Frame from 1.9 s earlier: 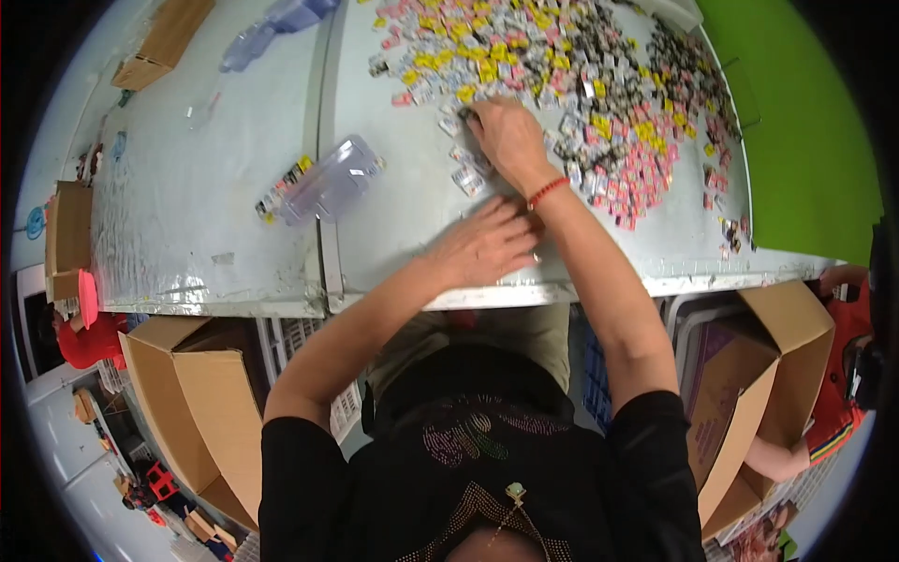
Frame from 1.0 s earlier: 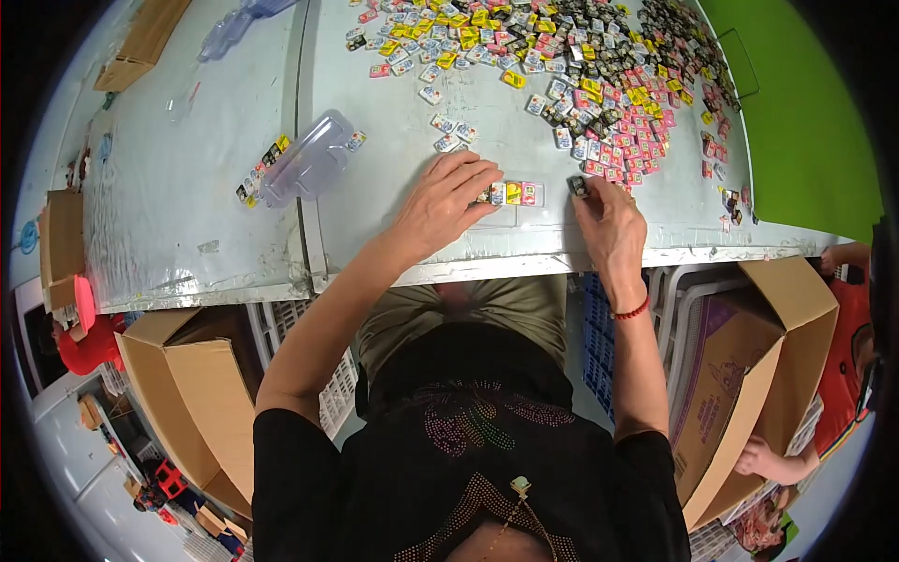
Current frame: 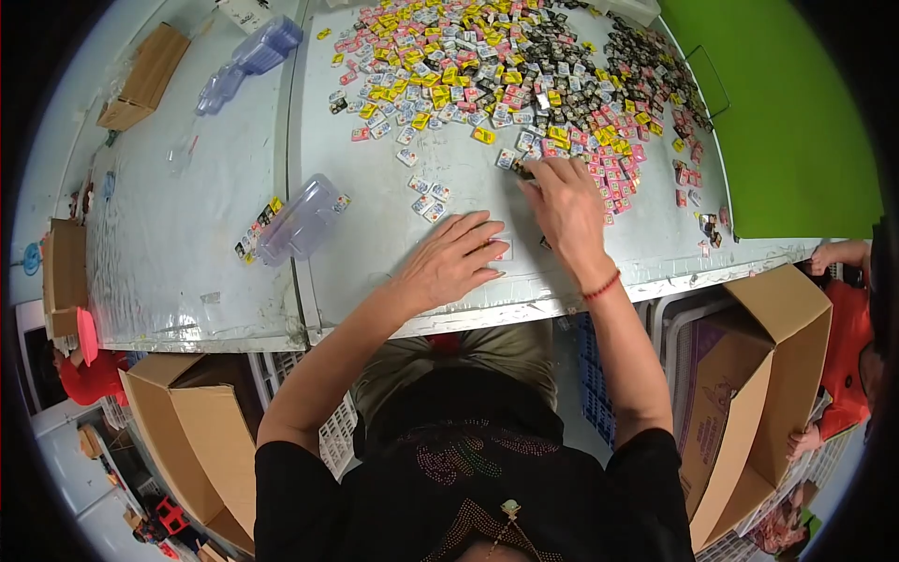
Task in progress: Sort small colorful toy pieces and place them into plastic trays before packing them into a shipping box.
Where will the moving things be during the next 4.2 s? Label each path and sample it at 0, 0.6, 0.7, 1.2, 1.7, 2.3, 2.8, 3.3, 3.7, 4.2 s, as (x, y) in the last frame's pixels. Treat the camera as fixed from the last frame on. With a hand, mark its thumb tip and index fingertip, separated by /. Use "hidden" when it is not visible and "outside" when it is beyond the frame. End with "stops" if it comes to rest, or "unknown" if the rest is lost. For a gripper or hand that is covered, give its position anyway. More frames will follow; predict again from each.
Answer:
black toy piece: (545, 242) (545, 242) (545, 242) (545, 242) (545, 242) (527, 223) (512, 209) (525, 187) hidden hidden
white toy piece: (506, 159) (505, 161) (516, 182) (510, 256) (497, 250) stops
pink toy piece: hidden hidden hidden hidden hidden (589, 226) (574, 244) (563, 240) (560, 242) (487, 277)
white toy piece: hidden hidden hidden hidden hidden hidden (548, 195) (548, 195) (539, 190) (454, 278)
left hand: (489, 278)/(501, 246) (424, 268)/(408, 219) (454, 280)/(446, 229) (485, 290)/(495, 249) (483, 293)/(489, 250) (551, 242)/(561, 221) (513, 221)/(514, 201) (527, 200)/(531, 179) (535, 199)/(535, 184) (453, 288)/(453, 272)
right hand: (526, 185)/(528, 168) (510, 164)/(509, 149) (521, 189)/(520, 172) (518, 262)/(513, 243) (501, 274)/(503, 255) (588, 236)/(596, 220) (574, 253)/(584, 232) (560, 253)/(572, 232) (565, 253)/(568, 235) (498, 286)/(492, 267)

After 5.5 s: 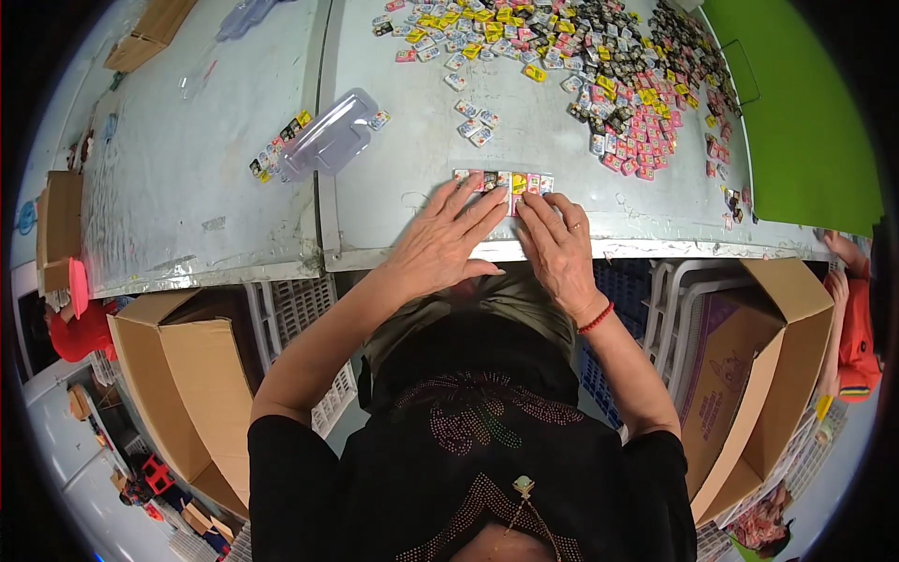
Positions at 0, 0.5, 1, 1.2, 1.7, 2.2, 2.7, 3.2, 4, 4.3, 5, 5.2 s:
clear plastic blister tray: (506, 190) (499, 196) (510, 192) (468, 147) (280, 128) (303, 140) (314, 138) (313, 146) (273, 139) stops
stack of empty bluish plastic trays: (329, 135) (329, 135) (329, 135) (329, 135) (332, 137) (416, 154) (428, 154) (429, 154) (427, 146) stops
clear tray filled with toy pieces: (279, 146) (279, 146) (279, 146) (279, 146) (279, 146) (279, 146) hidden hidden (298, 159) stops
left hand: (487, 268)/(503, 205) (487, 229)/(479, 164) (486, 165)/(485, 144) (432, 128)/(434, 107) (233, 140)/(235, 131) (262, 146)/(261, 136) (325, 166)/(297, 113) (325, 183)/(302, 117) (282, 154)/(261, 119) stops
right hand: (526, 234)/(522, 205) (519, 226)/(534, 176) (529, 221)/(546, 173) (541, 210)/(565, 167) (374, 162)/(353, 142) (458, 186)/(442, 174) (462, 189)/(449, 175) (462, 189)/(450, 173) (337, 160)/(324, 147) (336, 162)/(328, 147) (339, 161)/(327, 151) (335, 160)/(330, 156)

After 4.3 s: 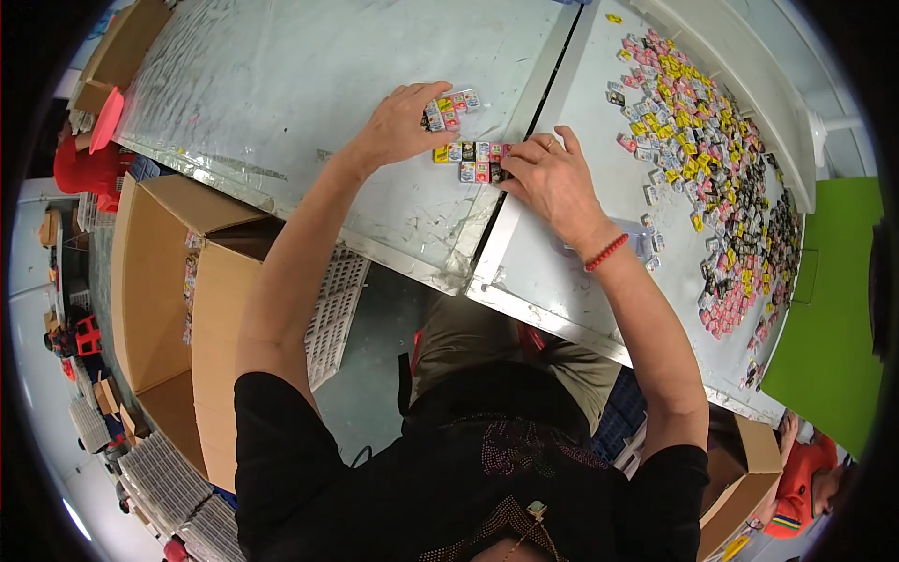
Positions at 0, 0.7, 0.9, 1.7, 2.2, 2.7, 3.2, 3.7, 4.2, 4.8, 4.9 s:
clear plastic blister tray: (442, 111) (443, 112) (443, 112) (458, 123) (492, 153) (457, 146) (446, 142) stops
stack of empty bluish plastic trays: (618, 246) (618, 246) (618, 246) (618, 246) (599, 242) (601, 243) (607, 261) (598, 231) (589, 192) (572, 165) (573, 165)
left hand: (449, 134)/(446, 85) (449, 134)/(447, 89) (449, 134)/(447, 90) (463, 145)/(465, 95) (484, 186)/(505, 129) (453, 177)/(467, 112) (577, 290)/(587, 279) (565, 262)/(580, 251) (566, 233)/(591, 223) (561, 196)/(573, 192) (568, 194)/(575, 192)
right hand: (507, 185)/(508, 166) (509, 185)/(505, 168) (508, 182)/(506, 175) (512, 216)/(517, 182) (624, 263)/(632, 243) (634, 277)/(641, 261) (607, 305)/(624, 282) (610, 266)/(619, 246) (736, 192)/(758, 198) (630, 263)/(653, 229) (593, 283)/(610, 246)

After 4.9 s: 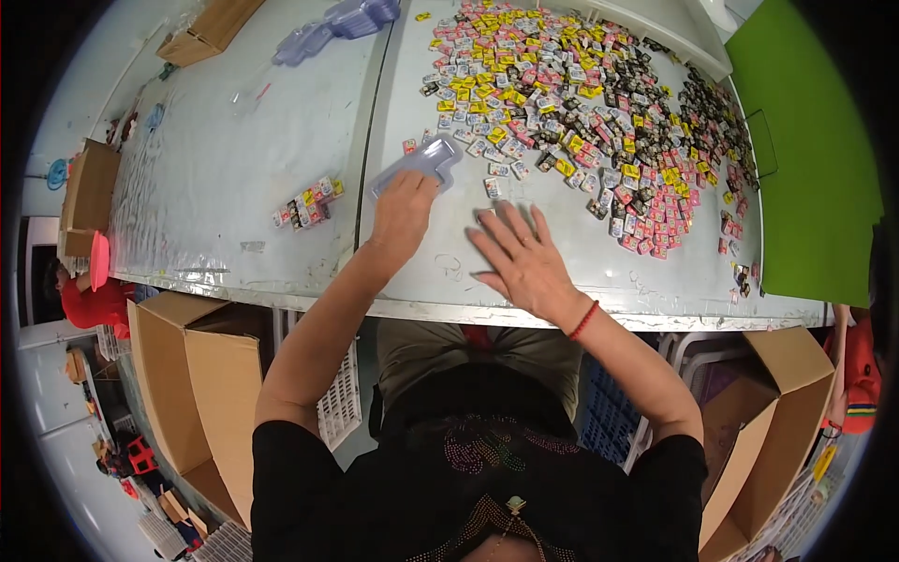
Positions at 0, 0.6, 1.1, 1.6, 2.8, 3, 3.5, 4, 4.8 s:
yellow toy piece: hidden hidden hidden hidden (554, 206) (551, 206) (523, 256) (514, 244) (516, 238)
pair of white toy pieces: hidden hidden hidden hidden (521, 200) (523, 205) (498, 249) (501, 238) (501, 239)
black toy piece: hidden hidden (598, 211) (538, 185) (519, 167) stops
left hand: (426, 193)/(431, 188) (413, 154)/(411, 155) (527, 279)/(533, 268) (524, 200)/(537, 163) (508, 214)/(522, 191) (520, 212)/(529, 195) (496, 260)/(502, 242) (500, 255)/(502, 240) (498, 251)/(504, 226)
right hand: (482, 261)/(478, 220) (499, 163)/(506, 131) (602, 222)/(606, 198) (541, 211)/(544, 175) (553, 214)/(554, 195) (553, 212)/(554, 195) (529, 265)/(527, 247) (518, 257)/(519, 243) (523, 254)/(521, 237)

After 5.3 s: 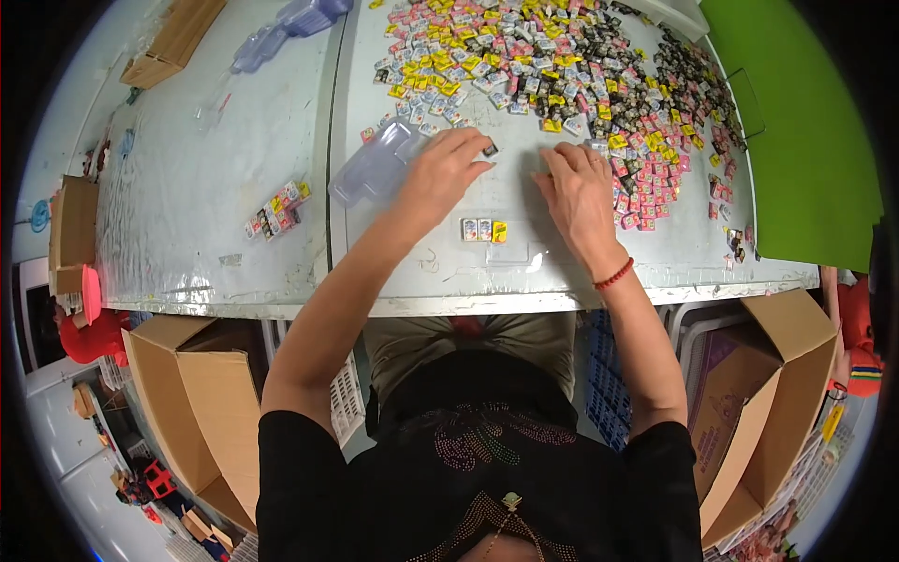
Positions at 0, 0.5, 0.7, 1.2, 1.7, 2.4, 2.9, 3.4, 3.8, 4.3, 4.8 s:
black toy piece: (489, 148) (491, 164) (490, 165) (500, 205) (511, 229) (505, 228) (505, 228) (505, 228) (505, 228) hidden hidden
pink toy piece: (564, 158) (564, 158) (566, 163) (547, 199) (524, 224) (521, 231) (521, 231) (521, 231) (521, 231) hidden hidden
yellow toy piece: (544, 182) (544, 182) (544, 182) (544, 182) (544, 182) (544, 182) (522, 164) stops
pink toy piece: hidden hidden hidden hidden hidden hidden (555, 188) (559, 188) (556, 191) (532, 237) (528, 226)
black toy piece: hidden hidden hidden hidden hidden hidden hidden (574, 196) (570, 197) (573, 205) (545, 217)
left hand: (484, 172)/(483, 147) (489, 175)/(494, 159) (487, 177)/(491, 162) (495, 212)/(496, 193) (503, 240)/(507, 226) (520, 202)/(524, 181) (525, 174)/(534, 158) (542, 177)/(552, 160) (551, 198)/(560, 184) (532, 238)/(535, 223) (524, 233)/(527, 219)
right hand: (538, 182)/(544, 159) (585, 177)/(592, 159) (565, 170)/(575, 162) (548, 203)/(549, 185) (527, 236)/(528, 226) (567, 198)/(573, 181) (557, 195)/(566, 178) (575, 216)/(581, 203) (577, 203)/(581, 189) (576, 213)/(576, 196) (543, 223)/(551, 214)

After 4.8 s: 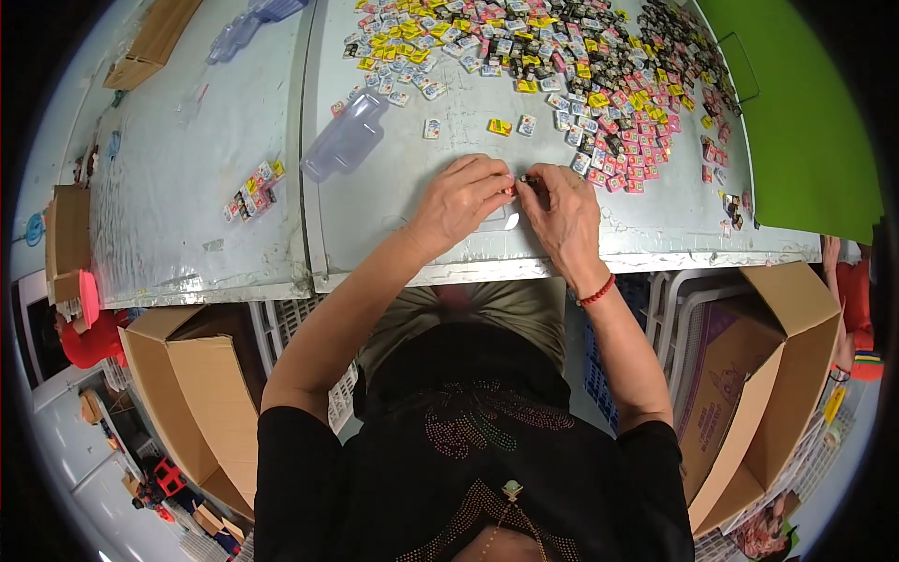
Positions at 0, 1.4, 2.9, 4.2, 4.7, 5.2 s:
black toy piece: (527, 180) (503, 182) hidden hidden (530, 198) (530, 198)
left hand: (505, 197)/(507, 183) (479, 204)/(485, 191) (441, 209)/(443, 190) (478, 245)/(486, 179) (502, 137)/(502, 117) (500, 138)/(502, 117)
right hand: (524, 187)/(532, 177) (508, 200)/(502, 182) (500, 238)/(515, 180) (493, 247)/(520, 188) (526, 134)/(531, 110) (534, 88)/(535, 72)

